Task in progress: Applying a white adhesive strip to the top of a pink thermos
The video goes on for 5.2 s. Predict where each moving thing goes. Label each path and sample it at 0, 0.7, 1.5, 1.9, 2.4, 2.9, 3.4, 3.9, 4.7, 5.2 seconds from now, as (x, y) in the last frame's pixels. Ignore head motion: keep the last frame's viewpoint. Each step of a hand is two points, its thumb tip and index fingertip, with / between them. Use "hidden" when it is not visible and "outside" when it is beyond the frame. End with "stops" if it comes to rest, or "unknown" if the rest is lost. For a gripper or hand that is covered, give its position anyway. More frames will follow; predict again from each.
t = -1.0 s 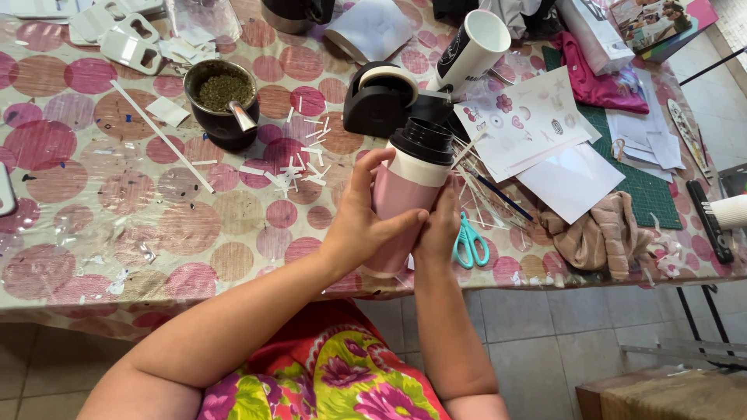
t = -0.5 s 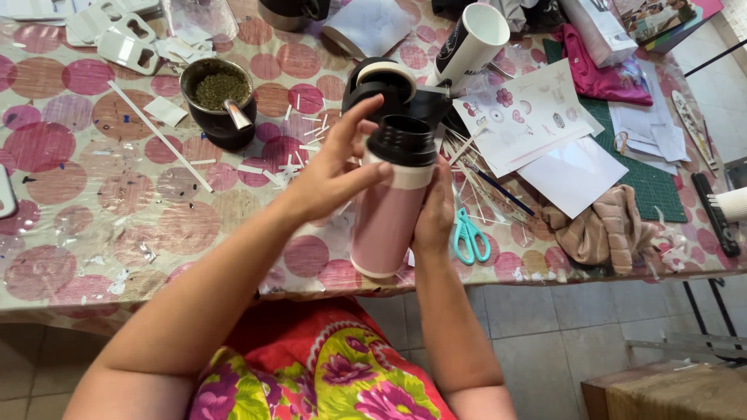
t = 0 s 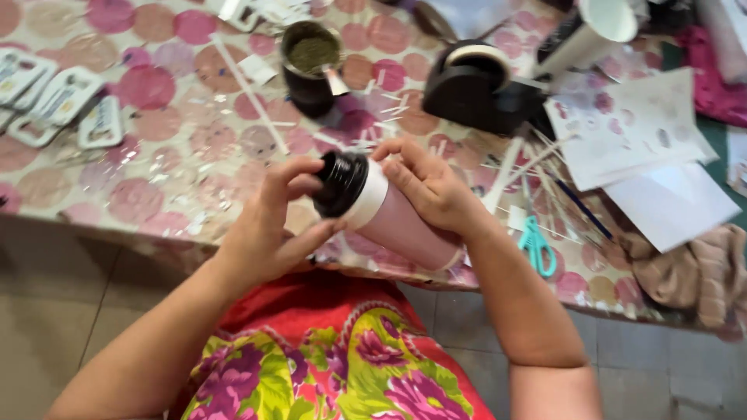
pink thermos with black top and white band: (391, 212) (342, 236) (328, 237) (324, 236) (329, 233) (326, 231) (321, 230) (323, 230) stops
left hand: (337, 226)/(325, 165) (305, 277)/(316, 222) (301, 279)/(316, 227) (299, 279)/(314, 227) (297, 277)/(312, 225) (294, 275)/(310, 227) (296, 247)/(303, 227) stops
right hand: (390, 167)/(376, 160) (321, 242)/(318, 224) (316, 258)/(311, 241) (311, 256)/(314, 240) (325, 256)/(306, 241) (322, 260)/(312, 253) (307, 261)/(304, 268) (310, 265)/(306, 272) (304, 255)/(303, 261) (308, 251)/(307, 256)

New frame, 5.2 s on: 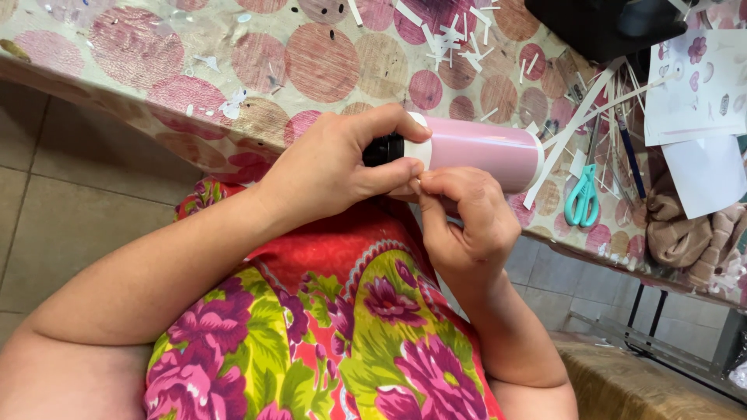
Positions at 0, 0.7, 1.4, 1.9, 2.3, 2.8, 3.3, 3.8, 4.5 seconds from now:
pink thermos with black top and white band: (455, 152) (458, 150) (452, 157) (456, 161) (459, 163) (462, 155) (476, 171) (505, 212) (452, 219)
left hand: (416, 167)/(419, 142) (417, 190)/(424, 146) (407, 189)/(422, 145) (406, 187)/(424, 140) (407, 189)/(435, 102) (407, 173)/(420, 87) (376, 188)/(388, 109) (408, 209)/(426, 98) (595, 172)/(746, 64)
right hand: (423, 177)/(430, 185) (428, 178)/(428, 181) (442, 139)/(451, 132) (437, 137)/(448, 136) (435, 137)/(455, 134) (491, 214)/(539, 117) (497, 201)/(568, 162) (500, 268)/(579, 205) (481, 234)/(395, 204)

